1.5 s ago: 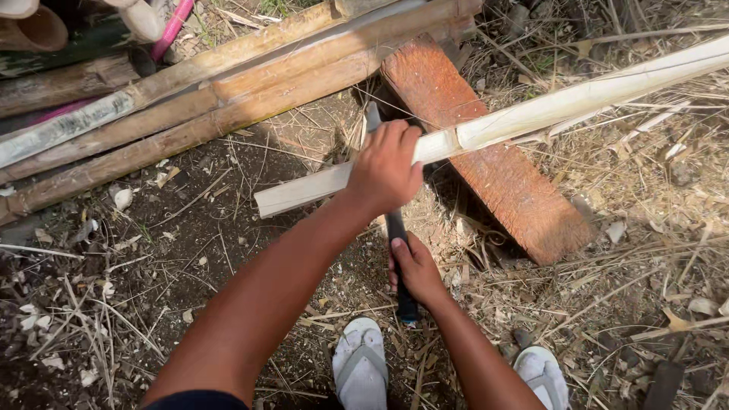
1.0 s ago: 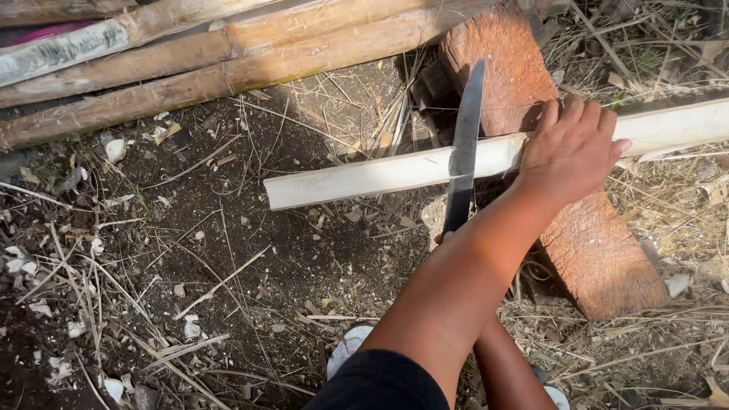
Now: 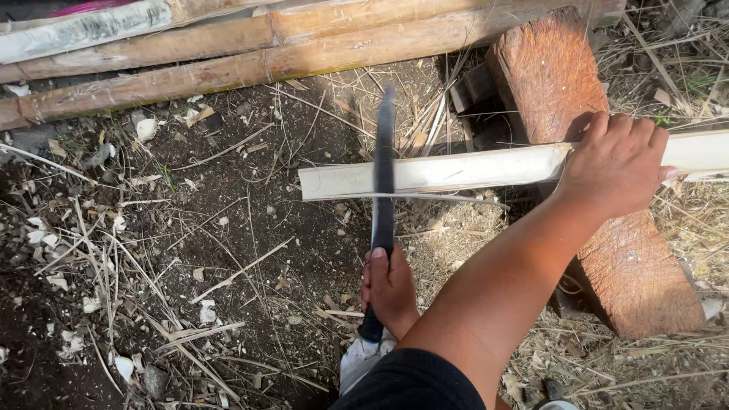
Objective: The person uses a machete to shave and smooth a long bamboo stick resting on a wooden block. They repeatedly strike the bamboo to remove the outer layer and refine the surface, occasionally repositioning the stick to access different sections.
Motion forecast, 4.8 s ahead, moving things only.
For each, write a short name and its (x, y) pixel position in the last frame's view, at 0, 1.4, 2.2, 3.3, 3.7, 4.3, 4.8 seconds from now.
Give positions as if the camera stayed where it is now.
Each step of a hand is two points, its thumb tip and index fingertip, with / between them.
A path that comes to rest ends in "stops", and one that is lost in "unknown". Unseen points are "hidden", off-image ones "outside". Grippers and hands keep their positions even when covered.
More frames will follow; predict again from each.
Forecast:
long split bamboo strip: (518, 165) (525, 171) (541, 173) (513, 186) (530, 182) (518, 177) (517, 181)
machete with dark handle: (383, 211) (485, 186) (460, 199) (537, 208) (503, 208) (288, 259) (540, 202)
left hand: (672, 168)/(651, 142) (648, 174)/(635, 145) (666, 170)/(668, 160) (643, 185)/(638, 174) (654, 179)/(654, 172) (646, 171)/(658, 147) (644, 187)/(637, 182)
right hand: (363, 256)/(359, 268) (472, 236)/(449, 238) (465, 239)/(458, 247) (487, 261)/(469, 257) (493, 256)/(473, 252) (317, 307)/(324, 315) (484, 257)/(463, 263)

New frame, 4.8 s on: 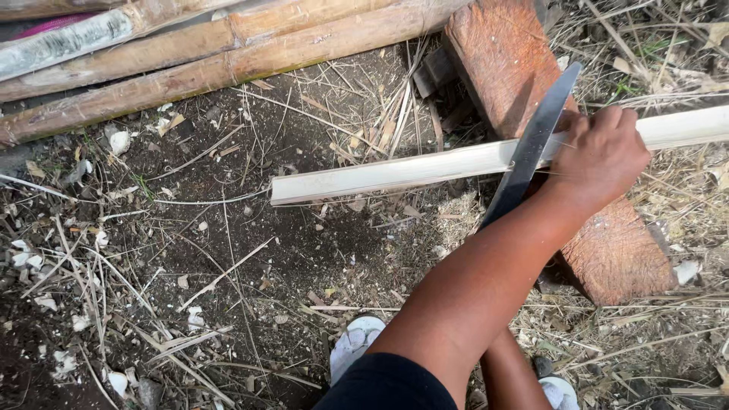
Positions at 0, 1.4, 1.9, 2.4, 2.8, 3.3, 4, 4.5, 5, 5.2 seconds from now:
long split bamboo strip: (496, 157) (499, 151) (507, 149) (529, 173) (574, 206) (582, 229) (602, 253) (692, 271) outside outside
machete with dark handle: (518, 177) (540, 154) (424, 208) (258, 318) (492, 331) (556, 358) (589, 367) (620, 383) (612, 371) (607, 374)
left hand: (623, 148)/(615, 144) (640, 148)/(650, 142) (640, 160)/(624, 154) (667, 194)/(660, 189) (514, 227)/(521, 210) (327, 231)/(324, 235) (330, 250)/(331, 233) (367, 267)/(367, 260) (395, 326)/(386, 287) (396, 324)/(387, 286)
right hand: (467, 239)/(448, 246) (453, 240)/(440, 249) (408, 250)/(399, 258) (290, 355)/(303, 358) (523, 374)/(529, 359) outside outside outside outside outside

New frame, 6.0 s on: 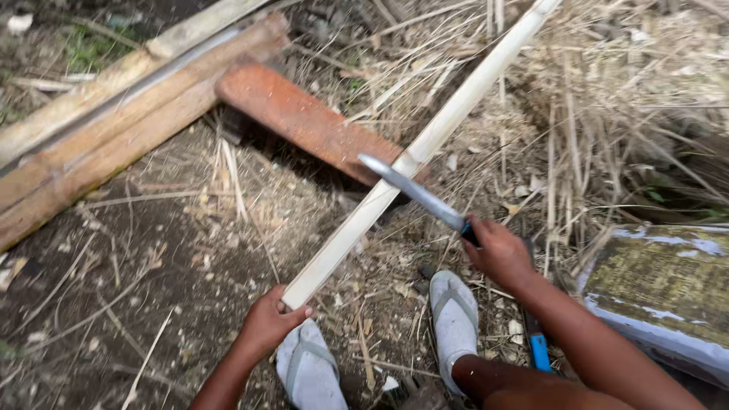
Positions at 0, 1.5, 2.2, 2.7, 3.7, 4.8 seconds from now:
long split bamboo strip: (424, 148) (403, 161) (412, 158) (402, 170) (392, 179) (389, 183)
machete with dark handle: (424, 198) (381, 233) (362, 273) (370, 217) (508, 143) (412, 185)
left hand: (306, 310)/(300, 296) (305, 321)/(283, 312) (305, 330)/(280, 309) (284, 345)/(264, 333) (272, 362)/(252, 343) (278, 361)/(265, 351)
right hand: (465, 245)/(469, 217) (408, 256)/(423, 246) (410, 250)/(425, 259) (427, 229)/(430, 223) (508, 187)/(521, 191) (449, 214)/(465, 226)

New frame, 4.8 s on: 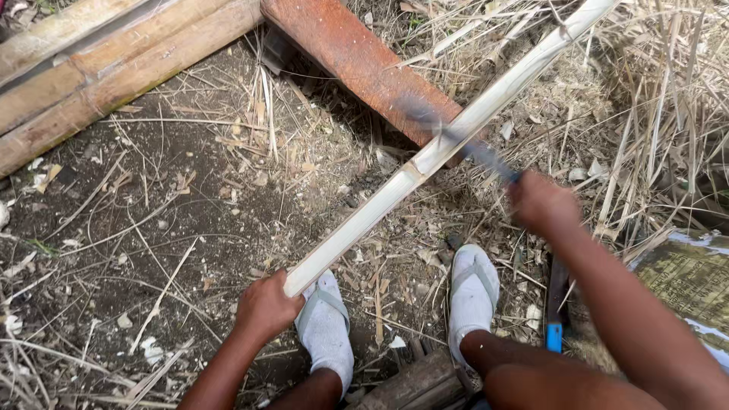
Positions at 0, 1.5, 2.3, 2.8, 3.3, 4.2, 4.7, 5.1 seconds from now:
long split bamboo strip: (450, 140) (470, 133) (465, 134) (438, 137) (451, 117) (448, 125) (436, 136) (449, 132)
machete with dark handle: (473, 148) (496, 133) (426, 213) (466, 164) (485, 137) (427, 170) (564, 89) (372, 257)
left hand: (303, 299)/(291, 286) (310, 293)/(305, 290) (299, 292)/(301, 289) (262, 316)/(266, 306) (325, 260)/(302, 250) (324, 278)/(301, 269) (295, 297)/(273, 283) (302, 272)/(290, 272)
right hand: (508, 188)/(522, 203) (526, 191)/(539, 187) (457, 236)/(475, 227) (520, 182)/(535, 176) (535, 187)/(561, 173) (480, 209)/(488, 210) (578, 126)/(596, 140) (458, 259)/(477, 254)

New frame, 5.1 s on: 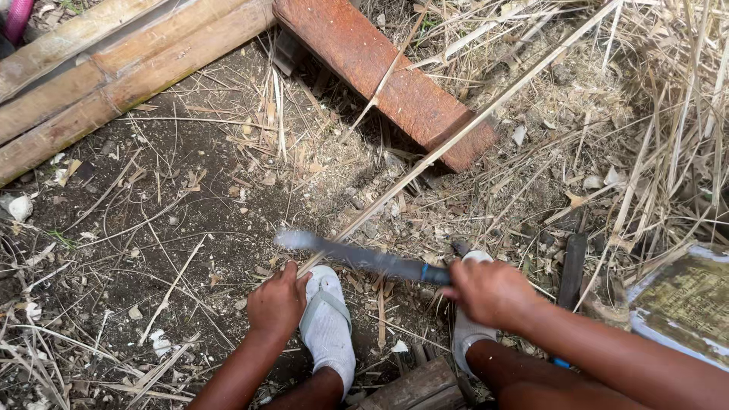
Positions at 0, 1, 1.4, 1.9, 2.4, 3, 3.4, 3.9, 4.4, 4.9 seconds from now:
long split bamboo strip: (456, 138) (424, 150) (413, 161) (402, 176) (402, 185) (399, 189) (395, 189) (401, 187) (406, 187) (394, 185)
machete with dark handle: (376, 261) (635, 65) (405, 208) (401, 212) (481, 125) (498, 136) (534, 107) (399, 213) (389, 226) (606, 64)
left hand: (306, 274)/(295, 274) (249, 332)/(228, 307) (349, 236)/(335, 211) (314, 274)/(304, 257) (269, 321)/(258, 302) (258, 324)/(248, 310) (251, 327)/(236, 316) (292, 296)/(278, 287) (275, 305)/(264, 293) (244, 336)/(225, 328)
right hand: (461, 266)/(481, 261) (627, 127)/(643, 146) (468, 236)/(491, 231) (466, 238)/(487, 229) (519, 176)/(544, 180) (535, 175)/(550, 186) (549, 165)/(566, 176) (446, 248)/(467, 250) (448, 243)/(473, 237) (610, 128)/(631, 141)

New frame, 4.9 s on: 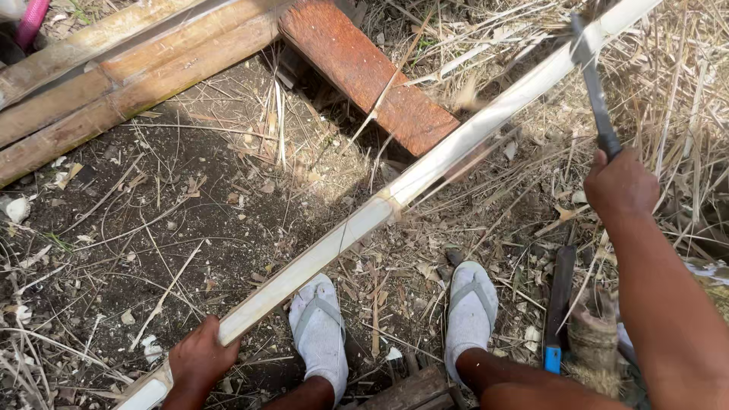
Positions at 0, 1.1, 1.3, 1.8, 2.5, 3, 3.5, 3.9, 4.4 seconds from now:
long split bamboo strip: (393, 198) (397, 194) (395, 193) (391, 195) (383, 201) (362, 197) (379, 206) (378, 205) (397, 207)
machete with dark handle: (596, 91) (534, 97) (474, 153) (417, 215) (523, 106) (590, 85) (443, 172) (528, 118) (638, 94)
left hand: (237, 345)/(219, 336) (267, 316)/(249, 305) (265, 316)/(249, 303) (296, 279)/(285, 280) (257, 296)/(250, 293) (241, 296)/(220, 275) (315, 276)/(291, 262) (294, 289)/(272, 281) (243, 312)/(237, 323)
right hand: (600, 150)/(619, 163) (562, 150)/(585, 161) (519, 190)/(541, 202) (461, 260)/(479, 255) (534, 176)/(554, 189) (601, 145)/(626, 161) (489, 220)/(512, 219) (545, 177)/(563, 193) (631, 161)/(658, 177)

